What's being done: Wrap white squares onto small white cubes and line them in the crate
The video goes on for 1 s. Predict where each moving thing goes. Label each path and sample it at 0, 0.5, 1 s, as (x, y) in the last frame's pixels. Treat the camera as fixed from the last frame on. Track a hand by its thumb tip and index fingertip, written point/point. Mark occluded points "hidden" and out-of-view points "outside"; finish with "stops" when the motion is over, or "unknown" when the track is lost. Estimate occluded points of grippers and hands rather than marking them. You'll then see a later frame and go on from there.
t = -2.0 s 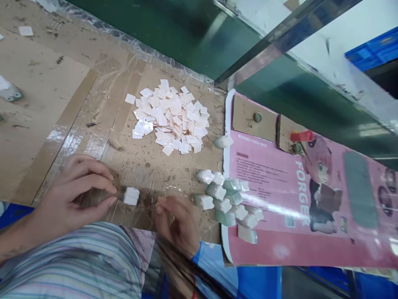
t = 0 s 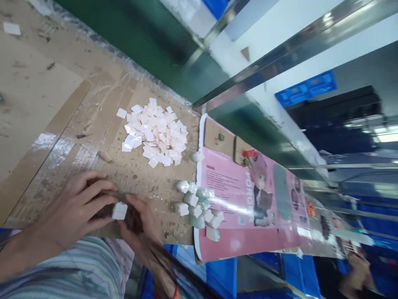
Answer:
small white-green cube: (119, 211) (167, 192) (213, 175)
small white-green cube: hidden outside (12, 155)
left hand: (108, 207)/(115, 202) outside (26, 166)/(10, 143)

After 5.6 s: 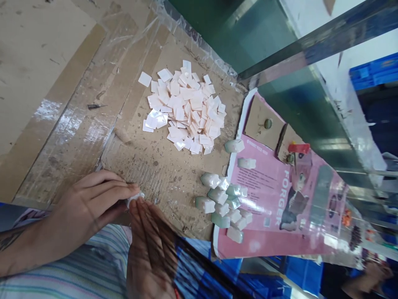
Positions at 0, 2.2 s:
left hand: (122, 200)/(139, 192) (113, 214)/(130, 207)
right hand: (132, 236)/(123, 207) (140, 222)/(137, 210)

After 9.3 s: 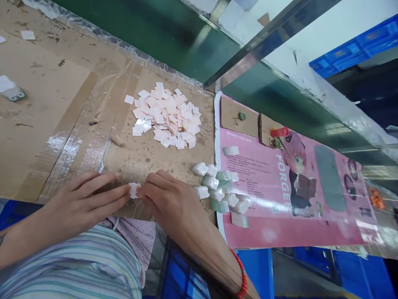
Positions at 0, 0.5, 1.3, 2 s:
right hand: (141, 191)/(143, 200) (141, 190)/(143, 201) (140, 190)/(142, 202) (136, 199)/(137, 180)

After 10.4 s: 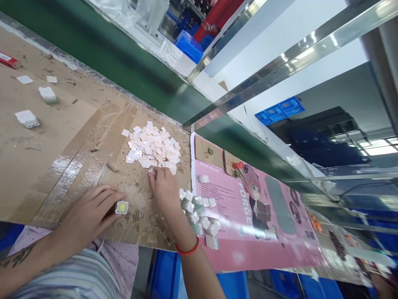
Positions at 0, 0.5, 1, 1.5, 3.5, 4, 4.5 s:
small white-green cube: (122, 208) (123, 207) (123, 207) hidden (128, 214) stops
thin white square: (151, 170) (124, 238) (134, 233) (143, 229) (129, 214) stops
right hand: (150, 172)/(150, 170) (127, 233)/(128, 227) (132, 234)/(128, 230) (143, 233)/(145, 221) (130, 246)/(126, 224) unknown

